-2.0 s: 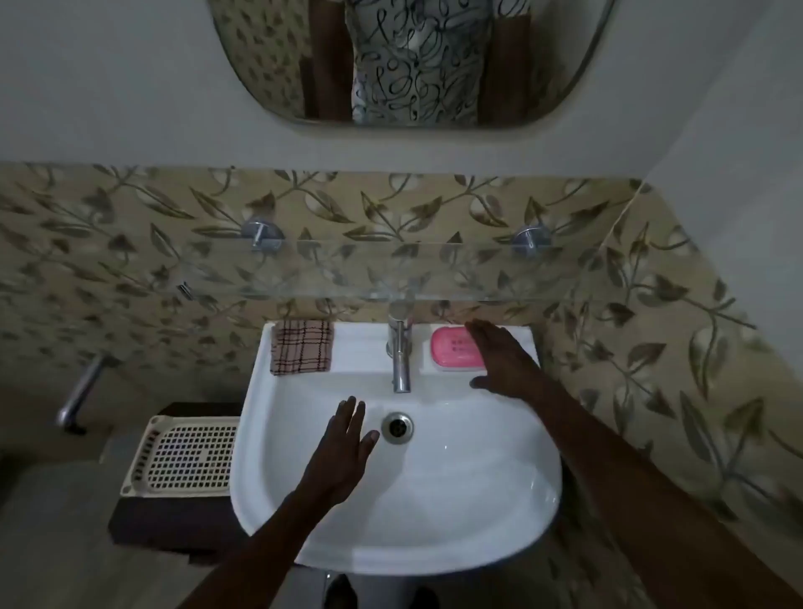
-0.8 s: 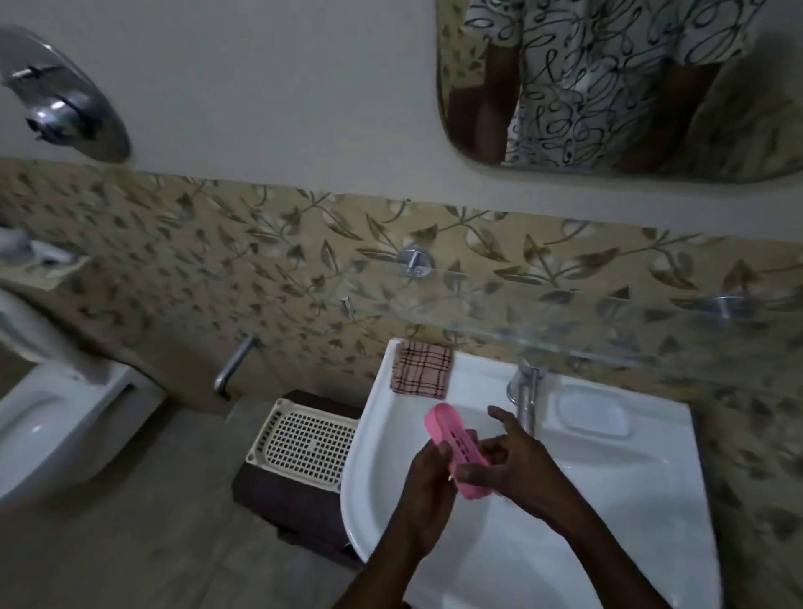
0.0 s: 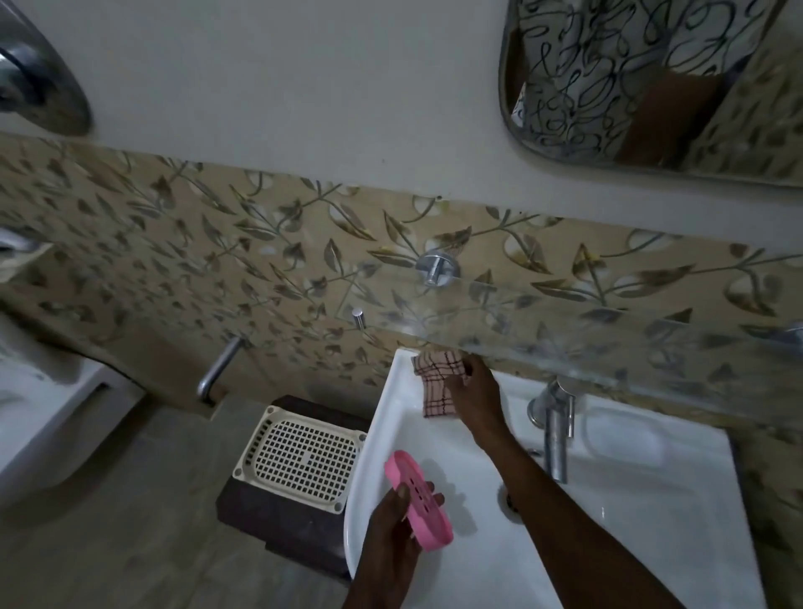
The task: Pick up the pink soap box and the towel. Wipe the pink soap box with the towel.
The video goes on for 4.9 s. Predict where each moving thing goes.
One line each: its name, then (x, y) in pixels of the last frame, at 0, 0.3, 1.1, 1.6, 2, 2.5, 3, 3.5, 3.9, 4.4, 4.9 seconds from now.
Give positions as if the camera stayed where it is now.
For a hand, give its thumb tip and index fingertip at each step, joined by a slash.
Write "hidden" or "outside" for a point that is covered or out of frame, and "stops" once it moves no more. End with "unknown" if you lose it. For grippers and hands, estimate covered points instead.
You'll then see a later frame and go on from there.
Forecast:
pink soap box: (419, 500) (403, 447) (496, 453) (544, 491) (544, 505) (561, 489) (546, 464) (546, 468) (541, 474) (553, 481) (546, 455)
plaid towel: (439, 382) (503, 447) (668, 527) (598, 488) (606, 499) (612, 477) (600, 521) (597, 562) (602, 522) (577, 517) (570, 539)
left hand: (422, 497)/(421, 481) (375, 425)/(420, 424) (481, 400)/(528, 440) (549, 414)/(604, 469) (564, 431)/(612, 479) (542, 442)/(580, 450) (522, 402)/(568, 435) (537, 414)/(577, 442) (545, 420)/(583, 446) (560, 422)/(595, 452) (524, 410)/(554, 418)
right hand: (454, 380)/(454, 364) (509, 452)/(513, 419) (672, 507)/(647, 470) (590, 493)/(583, 455) (594, 516)/(570, 481) (603, 489)/(595, 453) (604, 538)/(579, 498) (596, 543)/(575, 516) (612, 510)/(589, 485) (584, 495)/(563, 472) (568, 546)/(550, 500)

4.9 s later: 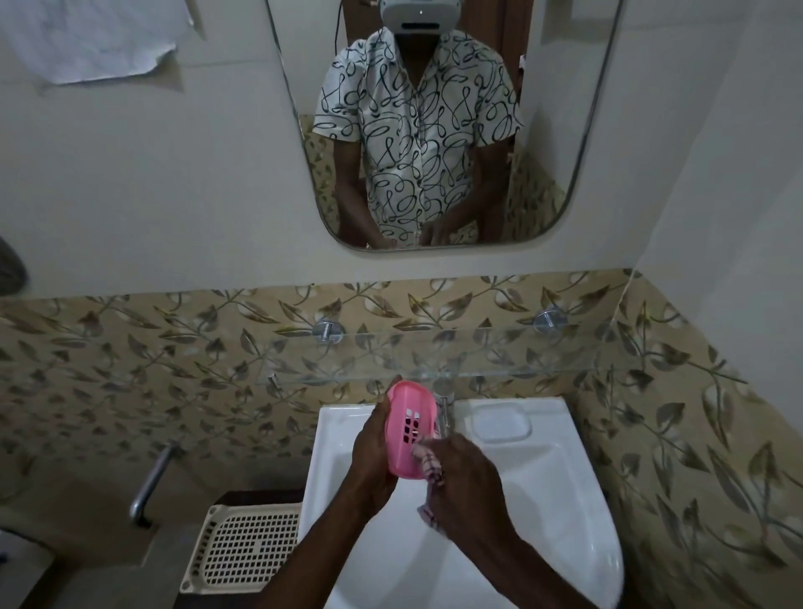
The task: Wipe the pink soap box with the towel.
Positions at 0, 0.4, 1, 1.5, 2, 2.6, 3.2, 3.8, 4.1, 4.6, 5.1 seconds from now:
pink soap box: (410, 429) (409, 416) (431, 409) (404, 430) (410, 435) (416, 440) (402, 428) (408, 418) (413, 420) (387, 428) (391, 445)
plaid towel: (430, 475) (470, 472) (439, 473) (455, 422) (433, 423) (429, 419) (418, 435) (419, 455) (443, 447) (452, 442) (465, 454)
left hand: (389, 404)/(413, 405) (377, 397)/(413, 394) (422, 393)/(414, 375) (399, 397)/(441, 411) unknown
right hand: (430, 479)/(412, 453) (466, 438)/(458, 437) (421, 458)/(422, 424) (456, 424)/(436, 396) (413, 437)/(401, 434) (443, 430)/(432, 408) (416, 435)/(417, 425) (414, 441)/(409, 446) (427, 462)/(413, 462) (442, 415)/(441, 406) (462, 420)/(454, 416)

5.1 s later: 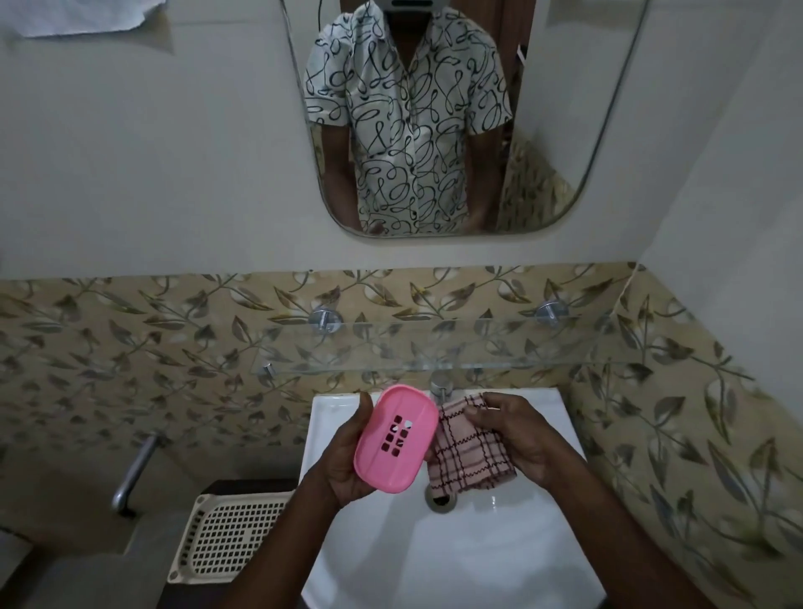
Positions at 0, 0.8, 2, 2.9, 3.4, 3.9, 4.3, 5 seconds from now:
pink soap box: (395, 438) (404, 452) (403, 442) (401, 424) (410, 423) (417, 433) (408, 399) (433, 425)
plaid towel: (469, 447) (461, 455) (429, 426) (432, 428) (429, 459) (431, 468) (446, 466) (436, 443)
left hand: (376, 403)/(425, 421) (389, 417)/(432, 432) (406, 396)/(438, 417) (408, 385)/(432, 411) (409, 381)/(430, 405) (409, 388)/(433, 413) (404, 395)/(411, 378) (428, 399)/(453, 416)
right hand: (466, 413)/(457, 408) (460, 460)/(453, 456) (437, 455)/(425, 442) (443, 430)/(423, 430) (439, 458)/(412, 450) (442, 473)/(418, 472) (423, 428)/(415, 424) (424, 449)/(420, 417)

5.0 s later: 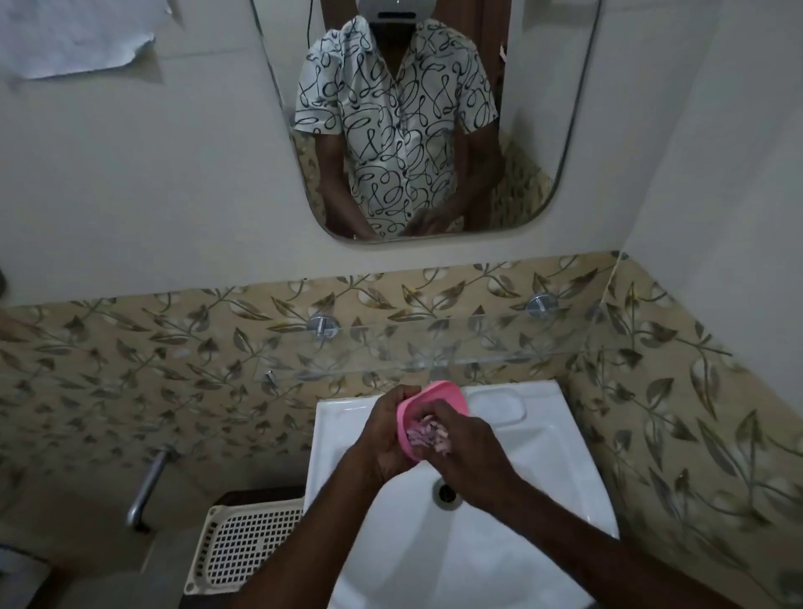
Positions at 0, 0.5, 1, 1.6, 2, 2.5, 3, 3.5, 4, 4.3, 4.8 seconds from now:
pink soap box: (428, 418) (414, 423) (407, 405) (426, 429) (427, 421) (422, 434) (426, 434) (423, 428) (442, 461) (432, 444) (432, 438)
plaid towel: (430, 434) (430, 447) (433, 421) (452, 463) (454, 395) (444, 402) (438, 407) (451, 457) (445, 408) (450, 405) (462, 417)
left hand: (422, 394)/(447, 409) (406, 403)/(432, 409) (381, 382)/(424, 388) (424, 417)/(452, 425) (410, 397)/(448, 401) (413, 411)/(445, 412) (425, 409)/(456, 410) (412, 408)/(431, 411) (444, 425)/(460, 415) (427, 421)/(443, 419) (436, 418)/(439, 400)
right hand: (419, 441)/(414, 411) (413, 443)/(421, 403) (409, 437)/(431, 395) (424, 442)/(436, 412) (453, 401)/(448, 371) (457, 428)/(439, 422) (458, 436)/(430, 419) (444, 421)/(444, 426) (442, 418)/(437, 387) (444, 412)/(431, 386) (446, 414)/(448, 407)

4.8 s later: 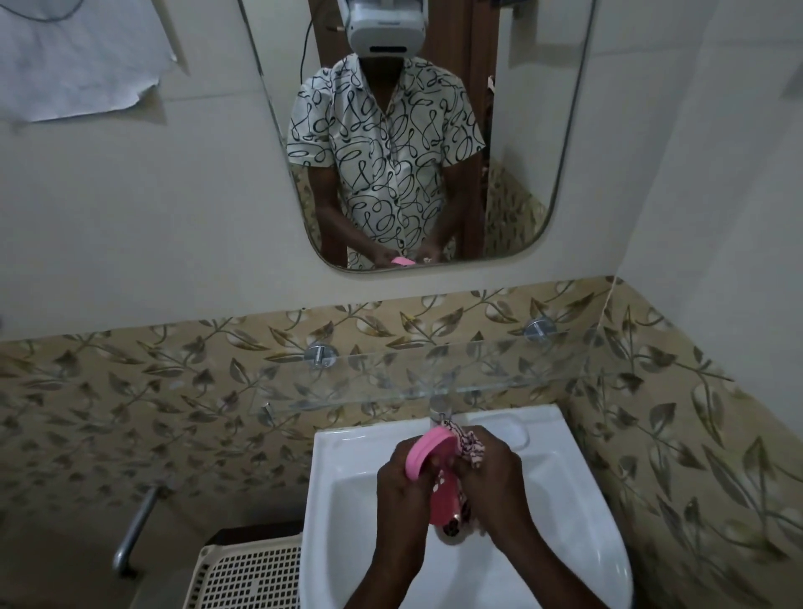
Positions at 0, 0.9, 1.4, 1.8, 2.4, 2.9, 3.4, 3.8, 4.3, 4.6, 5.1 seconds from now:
pink soap box: (437, 473) (403, 462) (441, 445) (422, 473) (419, 430) (414, 443) (415, 429) (429, 422) (396, 438) (401, 458) (398, 458)
plaid towel: (467, 450) (423, 440) (469, 422) (430, 411) (452, 431) (433, 411) (441, 464) (460, 456) (449, 455) (418, 432) (412, 436)
left hand: (440, 452)/(443, 433) (425, 459)/(436, 448) (456, 456)/(455, 432) (424, 427)/(438, 430) (428, 414)/(435, 416) (417, 433)/(434, 424) (408, 422)/(417, 424) (414, 462)/(408, 455) (362, 410)/(407, 407) (401, 421)/(437, 419) (394, 427)/(425, 417)
right hand: (450, 447)/(452, 439) (426, 453)/(402, 428) (464, 413)/(456, 404) (435, 431)/(405, 408) (442, 416)/(437, 410) (440, 429)/(421, 397) (443, 419)/(437, 427) (452, 421)/(470, 409) (455, 448)/(438, 428) (415, 465)/(396, 435) (411, 467)/(392, 433)

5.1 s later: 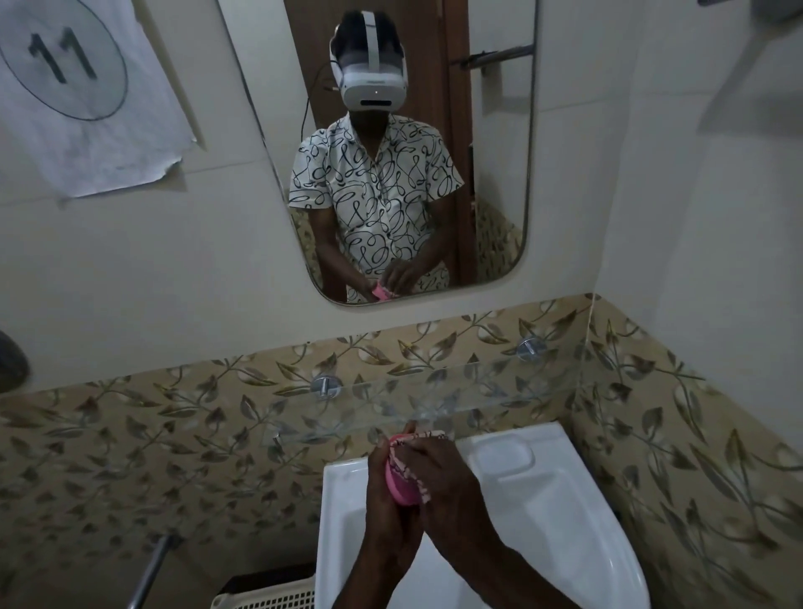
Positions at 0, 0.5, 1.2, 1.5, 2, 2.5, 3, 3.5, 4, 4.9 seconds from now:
pink soap box: (401, 475) (423, 471) (416, 468) (416, 473) (404, 446) (424, 468) (418, 495) (422, 478) (412, 468) (399, 474)
plaid towel: (413, 452) (438, 444) (427, 455) (411, 456) (451, 505) (478, 461) (429, 450) (435, 445) (465, 504) (548, 549)
left hand: (396, 445)/(424, 434) (431, 441)/(451, 439) (399, 444)/(416, 428) (377, 420)/(417, 432) (370, 426)/(379, 399) (404, 434)/(450, 451) (422, 456)/(448, 465) (408, 457)/(434, 445) (406, 448)/(398, 426) (387, 500)/(389, 449)
right hand: (414, 481)/(394, 450) (438, 440)/(432, 420) (417, 450)/(426, 431) (429, 487)/(408, 457) (438, 455)/(436, 451) (449, 436)/(451, 418) (426, 497)/(413, 469) (453, 480)/(439, 449) (458, 474)/(453, 470) (543, 522)/(526, 522)

